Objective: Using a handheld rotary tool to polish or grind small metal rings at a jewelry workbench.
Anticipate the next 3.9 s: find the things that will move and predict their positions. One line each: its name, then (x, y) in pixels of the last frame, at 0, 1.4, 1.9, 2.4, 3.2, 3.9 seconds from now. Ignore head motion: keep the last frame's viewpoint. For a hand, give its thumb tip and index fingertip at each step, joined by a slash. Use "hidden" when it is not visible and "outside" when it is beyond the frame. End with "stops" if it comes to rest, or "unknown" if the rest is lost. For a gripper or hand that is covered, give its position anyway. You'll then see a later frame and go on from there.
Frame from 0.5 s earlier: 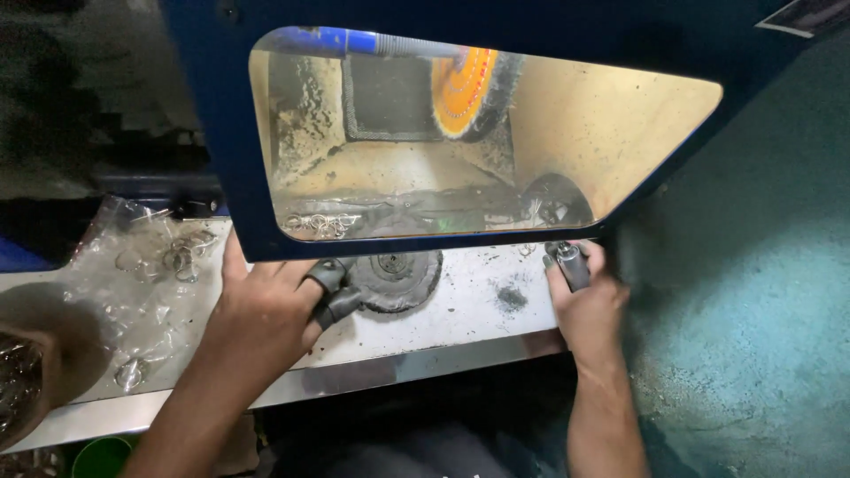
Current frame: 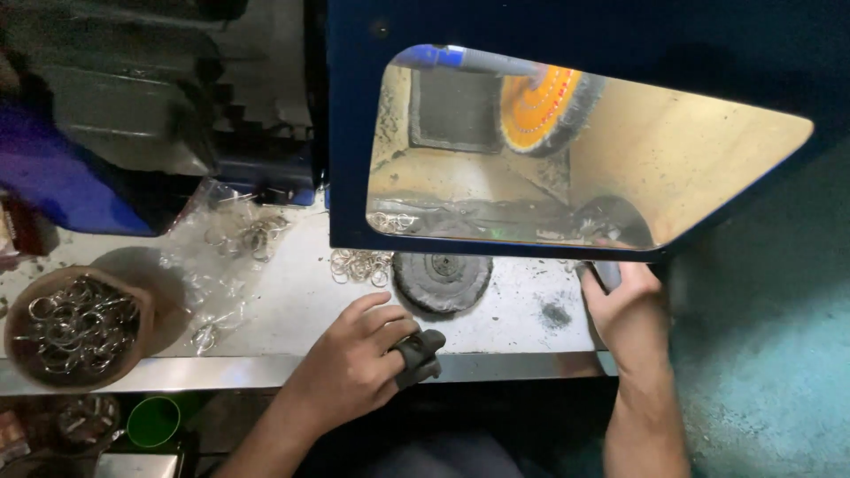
gray handheld rotary tool: (606, 274) (505, 275) (523, 284) (524, 284) (526, 283) (519, 285)
left hand: (409, 355)/(397, 357) (448, 353)/(432, 313) (439, 309)/(447, 305) (443, 306)/(446, 304) (446, 325)/(452, 303) (460, 323)/(451, 306)
right hand: (591, 271)/(598, 245) (473, 294)/(508, 282) (488, 300)/(520, 279) (493, 310)/(534, 283) (494, 300)/(528, 251) (487, 303)/(524, 253)

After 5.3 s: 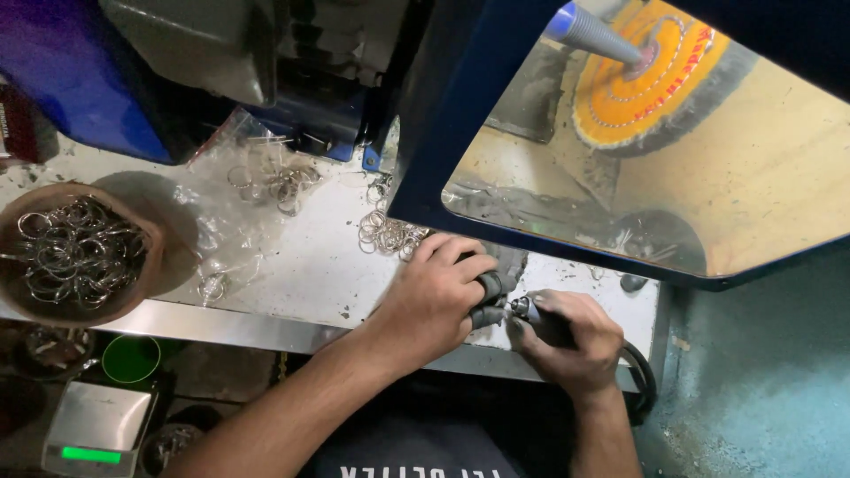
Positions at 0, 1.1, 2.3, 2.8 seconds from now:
left hand: (460, 307)/(482, 297) (468, 299)/(483, 298) (500, 317)/(481, 293) (456, 302)/(480, 296)

